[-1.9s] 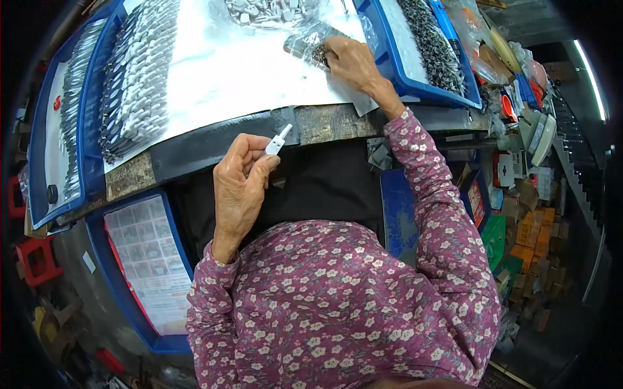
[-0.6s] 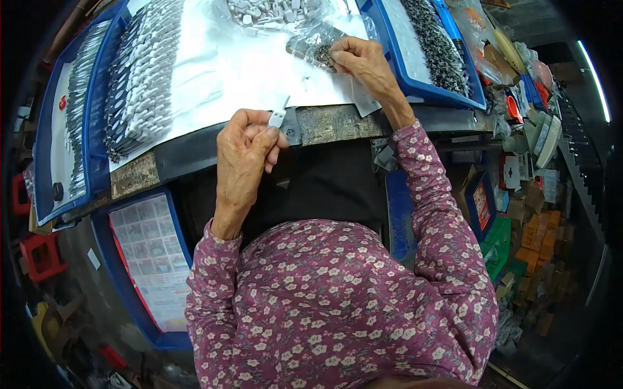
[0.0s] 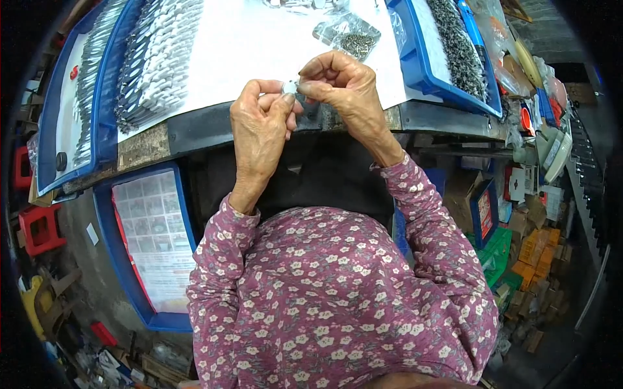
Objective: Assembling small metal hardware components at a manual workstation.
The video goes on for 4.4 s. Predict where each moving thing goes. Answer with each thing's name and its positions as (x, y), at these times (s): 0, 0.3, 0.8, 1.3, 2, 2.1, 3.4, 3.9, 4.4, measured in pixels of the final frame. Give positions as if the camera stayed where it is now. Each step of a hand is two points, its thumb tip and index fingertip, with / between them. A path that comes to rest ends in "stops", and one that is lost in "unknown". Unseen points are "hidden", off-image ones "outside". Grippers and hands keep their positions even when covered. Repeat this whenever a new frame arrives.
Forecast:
metal drawing compass with white head: (289, 89) (288, 90) (294, 91) (294, 99) (295, 101) (295, 101) (282, 100) (291, 103) (297, 104)
left hand: (289, 95)/(285, 91) (285, 97)/(280, 92) (288, 98)/(287, 92) (290, 106)/(294, 96) (291, 109)/(294, 98) (291, 109)/(294, 97) (282, 104)/(279, 98) (289, 110)/(286, 101) (292, 112)/(291, 102)
right hand: (303, 88)/(303, 75) (301, 87)/(302, 75) (300, 95)/(299, 72) (341, 65)/(334, 57) (357, 45)/(356, 46) (357, 44)/(356, 46) (297, 94)/(298, 88) (308, 98)/(308, 95) (310, 99)/(308, 92)

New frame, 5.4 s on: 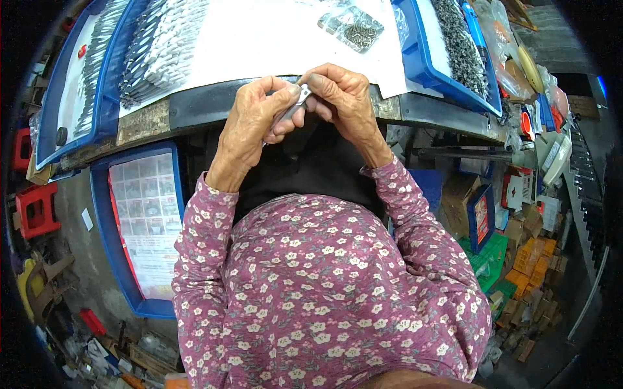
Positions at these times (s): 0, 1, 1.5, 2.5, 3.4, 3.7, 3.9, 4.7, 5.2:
metal drawing compass with white head: (294, 104) (294, 99) (268, 59) (168, 21) hidden hidden hidden hidden hidden
left hand: (294, 85)/(297, 97) (292, 89)/(287, 99) (263, 59)/(266, 42) (246, 77)/(247, 58) (76, 96)/(77, 90) (86, 113)/(87, 108) (87, 115)/(85, 110) (66, 131)/(67, 124) (40, 115)/(42, 110)
right hand: (313, 78)/(300, 83) (305, 84)/(295, 86) (280, 59)/(275, 50) (175, 14)/(178, 7) outside (258, 7)/(254, 4) (291, 17)/(287, 12) (417, 39)/(417, 36) (408, 37)/(413, 36)

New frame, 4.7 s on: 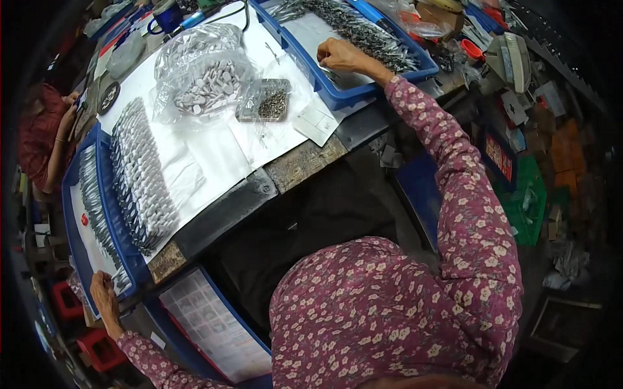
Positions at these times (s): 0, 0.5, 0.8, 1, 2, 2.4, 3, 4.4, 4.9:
pointed metal compass leg: hidden (84, 257) (116, 249) (171, 237) (243, 230) (258, 238) (263, 237) (234, 194) (240, 198)
metal compass leg with clamp: hidden hidden hidden (324, 47) (251, 197) (265, 233) (269, 237) (235, 188) (242, 196)
left hand: (108, 285)/(106, 280) (83, 285)/(83, 281) (105, 275)/(104, 271) (148, 261)/(143, 255) (220, 228)/(221, 222) (233, 220)/(238, 218) (239, 216)/(244, 219) (239, 194)/(236, 196) (240, 201)/(239, 202)
right hand: (322, 62)/(322, 59) (317, 66)/(321, 60) (321, 65)/(327, 62) (324, 53)/(331, 59) (253, 208)/(261, 201) (250, 229)/(231, 204) (250, 232)/(232, 208) (235, 181)/(232, 180) (223, 93)/(218, 92)

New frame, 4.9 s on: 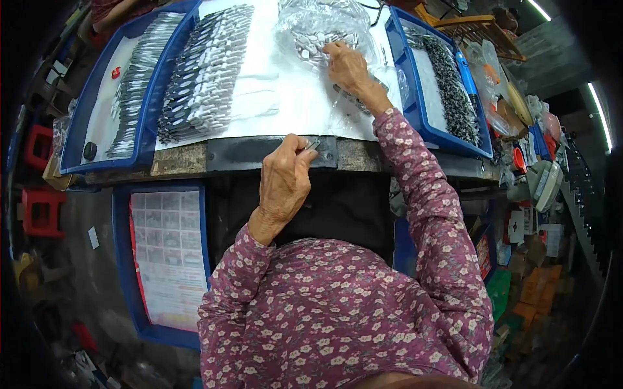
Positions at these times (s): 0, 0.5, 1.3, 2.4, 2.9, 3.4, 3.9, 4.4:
pointed metal compass leg: (309, 148) (307, 147) (297, 149) (301, 168) (299, 204) hidden hidden hidden
metal compass leg with clamp: (312, 147) (310, 147) (301, 148) (301, 170) (300, 206) hidden hidden hidden
white plastic compass head: hidden hidden (321, 89) (314, 163) (312, 201) (321, 251) stops
left hand: (307, 150)/(305, 150) (305, 152)/(302, 151) (297, 152)/(292, 149) (304, 172)/(299, 168) (302, 209)/(298, 202) (314, 254)/(313, 247) (317, 259)/(316, 250) (321, 260)/(320, 249)
right hand: (332, 58)/(328, 54) (319, 61)/(324, 58) (323, 93)/(318, 88) (323, 158)/(314, 155) (320, 206)/(316, 196) (327, 255)/(326, 246) (330, 257)/(328, 252) (330, 258)/(329, 253)

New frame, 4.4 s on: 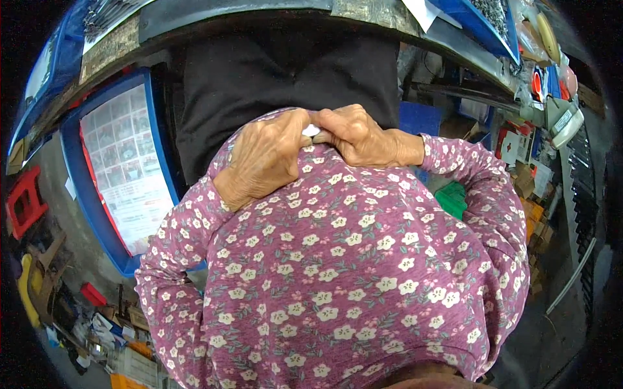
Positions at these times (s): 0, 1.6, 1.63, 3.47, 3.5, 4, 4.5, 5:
white plastic compass head: (311, 130) (316, 122) (317, 120) (309, 24) (310, 23) (320, 5) outside outside
left hand: (308, 139)/(307, 123) (308, 124)/(304, 117) (308, 125)/(304, 119) (299, 40)/(300, 33) (301, 38)/(302, 31) (315, 17)/(310, 12) (302, 1)/outside (297, 2)/outside
right hand: (320, 136)/(319, 128) (322, 128)/(316, 114) (321, 130)/(316, 116) outside outside outside outside outside

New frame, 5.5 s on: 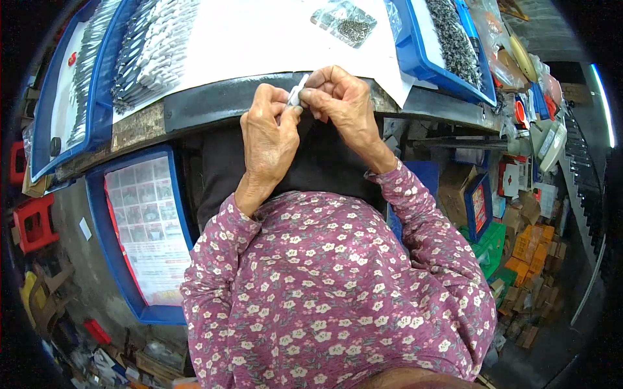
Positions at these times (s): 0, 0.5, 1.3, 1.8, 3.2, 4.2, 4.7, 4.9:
white plastic compass head: (295, 95) (301, 101) (299, 103) (298, 104) (291, 103) (287, 106) (295, 103) (299, 102)
tiny metal screw: hidden hidden hidden hidden (312, 69) (291, 106) hidden hidden
right hand: (306, 90)/(307, 86) (342, 65)/(337, 65) (353, 30)/(354, 33) (353, 28)/(355, 34) (318, 69)/(315, 71) (297, 104)/(294, 86) (302, 105)/(301, 87) (305, 105)/(311, 82)

